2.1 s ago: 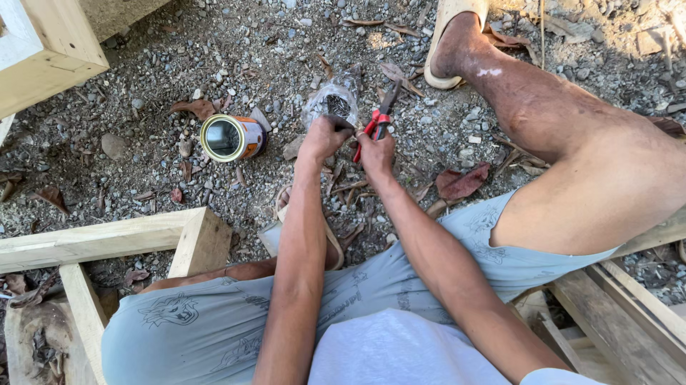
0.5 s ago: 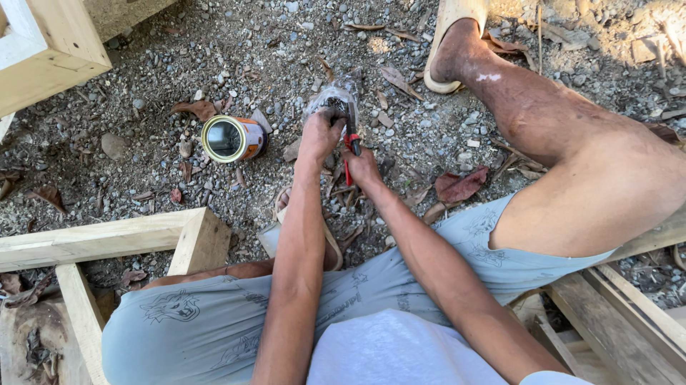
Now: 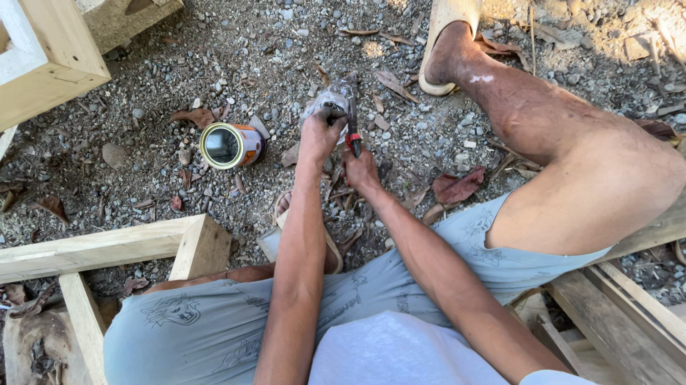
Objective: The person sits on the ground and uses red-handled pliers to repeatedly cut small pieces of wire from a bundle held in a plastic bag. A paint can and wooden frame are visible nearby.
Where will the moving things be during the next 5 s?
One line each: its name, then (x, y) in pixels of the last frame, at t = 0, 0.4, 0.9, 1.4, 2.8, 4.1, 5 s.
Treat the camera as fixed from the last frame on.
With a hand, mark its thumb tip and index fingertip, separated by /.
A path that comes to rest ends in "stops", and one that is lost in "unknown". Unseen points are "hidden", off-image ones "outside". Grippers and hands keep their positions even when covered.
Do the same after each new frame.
red-handled pliers: (353, 133) (353, 133) (356, 128) (381, 125) (384, 117) (348, 127) (340, 132)
left hand: (343, 119)/(340, 114) (344, 117)/(344, 113) (295, 109)/(295, 107) (232, 144)/(223, 144) (352, 131)/(347, 127) (330, 119)/(329, 113) (327, 120)/(328, 114)
right hand: (346, 148)/(344, 156) (345, 148)/(345, 160) (348, 142)/(346, 152) (368, 131)/(363, 139) (360, 135)/(364, 135) (343, 147)/(344, 153) (343, 156)/(343, 152)

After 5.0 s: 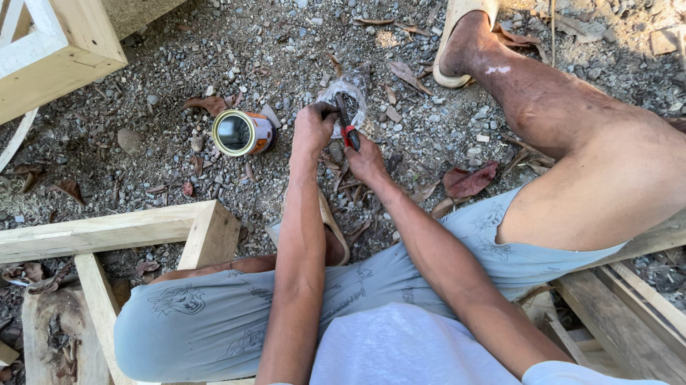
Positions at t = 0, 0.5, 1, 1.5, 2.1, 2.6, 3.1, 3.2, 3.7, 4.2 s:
red-handled pliers: (347, 126) (348, 129) (352, 125) (398, 115) (387, 117) (389, 119) (370, 119) (362, 119) (355, 121) (356, 120)
left hand: (334, 114)/(335, 108) (335, 117)/(338, 111) (342, 112)/(339, 107) (250, 110)/(245, 103) (330, 105)/(328, 103) (348, 116)/(345, 114) (337, 101)/(335, 98) (335, 100)/(333, 96) (342, 101)/(338, 96) (347, 105)/(345, 99)
right hand: (350, 151)/(349, 147) (345, 146)/(345, 151) (347, 141)/(350, 144) (385, 123)/(380, 131) (376, 125)/(370, 135) (376, 128)/(376, 142) (360, 135)/(360, 140) (354, 138)/(355, 144) (349, 141)/(350, 141) (348, 141)/(350, 142)

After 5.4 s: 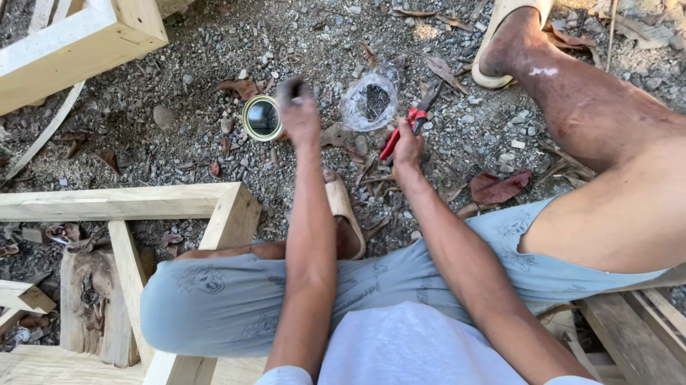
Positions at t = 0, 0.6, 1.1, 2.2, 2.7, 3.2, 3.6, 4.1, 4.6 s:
red-handled pliers: (417, 113) (421, 117) (423, 118) (390, 115) (377, 120) (378, 121) (383, 120) (395, 116) (389, 114)
left hand: (307, 87)/(303, 83) (350, 96)/(346, 94) (372, 112)/(368, 107) (371, 103)/(371, 93) (371, 102)/(365, 91) (370, 104)/(366, 98) (377, 103)/(374, 97) (393, 95)/(390, 86) (382, 95)/(380, 88)
right hand: (404, 120)/(396, 129) (405, 123)/(398, 132) (409, 122)/(401, 132) (380, 132)/(378, 136) (370, 142)/(369, 142) (371, 143)/(371, 139) (372, 138)/(372, 140) (382, 129)/(381, 135) (386, 134)/(389, 138)

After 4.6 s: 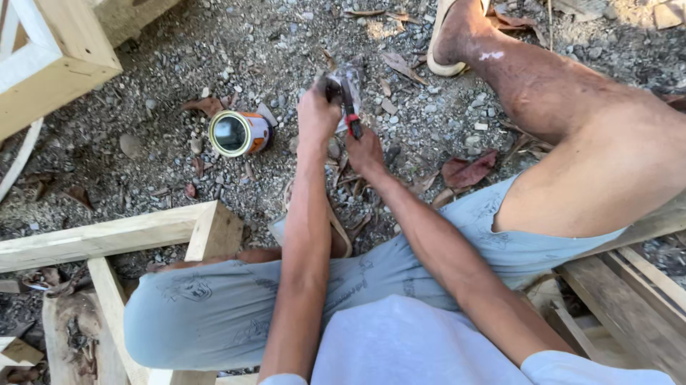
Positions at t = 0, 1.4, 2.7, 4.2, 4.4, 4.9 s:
red-handled pliers: (352, 115) (371, 116) (343, 117) stops
left hand: (339, 98)/(337, 92) (338, 113)/(330, 108) (335, 98)/(334, 95) stops
right hand: (352, 136)/(355, 139) (360, 134)/(361, 133) (339, 140)/(339, 138) (340, 137)/(339, 134) (342, 138)/(340, 134) (339, 135)/(334, 142)

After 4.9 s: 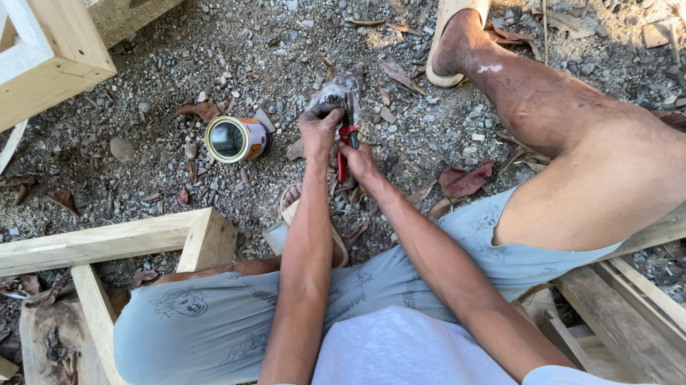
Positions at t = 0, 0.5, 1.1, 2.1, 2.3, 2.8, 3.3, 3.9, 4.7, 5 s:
red-handled pliers: (348, 127) (355, 125) (381, 115) (380, 119) (373, 120) (354, 125) (342, 133) (342, 133) (363, 122) (397, 119)
left hand: (339, 110)/(337, 107) (346, 107)/(344, 104) (255, 108)/(252, 102) (336, 117)/(332, 112) (335, 113)/(330, 111) (334, 113)/(331, 103) (329, 117)/(328, 112) (329, 121)/(330, 115) (351, 104)/(355, 101) (303, 98)/(302, 91)
right hand: (341, 145)/(337, 152) (347, 140)/(346, 148) (368, 129)/(366, 133) (368, 133)/(367, 133) (363, 137)/(361, 136) (346, 143)/(348, 147) (338, 155)/(338, 152) (339, 153)/(341, 149) (353, 135)/(352, 145) (384, 125)/(379, 134)

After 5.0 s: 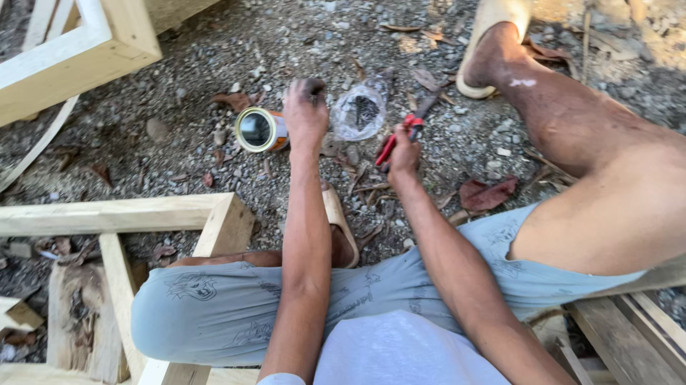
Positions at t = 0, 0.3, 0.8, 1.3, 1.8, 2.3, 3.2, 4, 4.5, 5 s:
red-handled pliers: (413, 121) (408, 119) (407, 119) (402, 118) (374, 124) (357, 132) (357, 132) (353, 135) (358, 134) (359, 130)
left hand: (319, 96)/(318, 89) (248, 135)/(234, 128) (361, 108)/(355, 105) (360, 104)/(357, 104) (355, 113)/(357, 106) (348, 117)/(342, 105) (340, 115)/(337, 103) (341, 120)/(335, 111) (347, 116)/(347, 106) (345, 114)/(340, 104)
right hand: (399, 127)/(393, 135) (394, 124)/(386, 131) (394, 123)/(389, 131) (387, 125)/(383, 134) (364, 142)/(367, 147) (353, 156)/(354, 154) (355, 156)/(355, 152) (356, 158)/(357, 151) (352, 153)/(353, 157) (354, 155)/(357, 152)

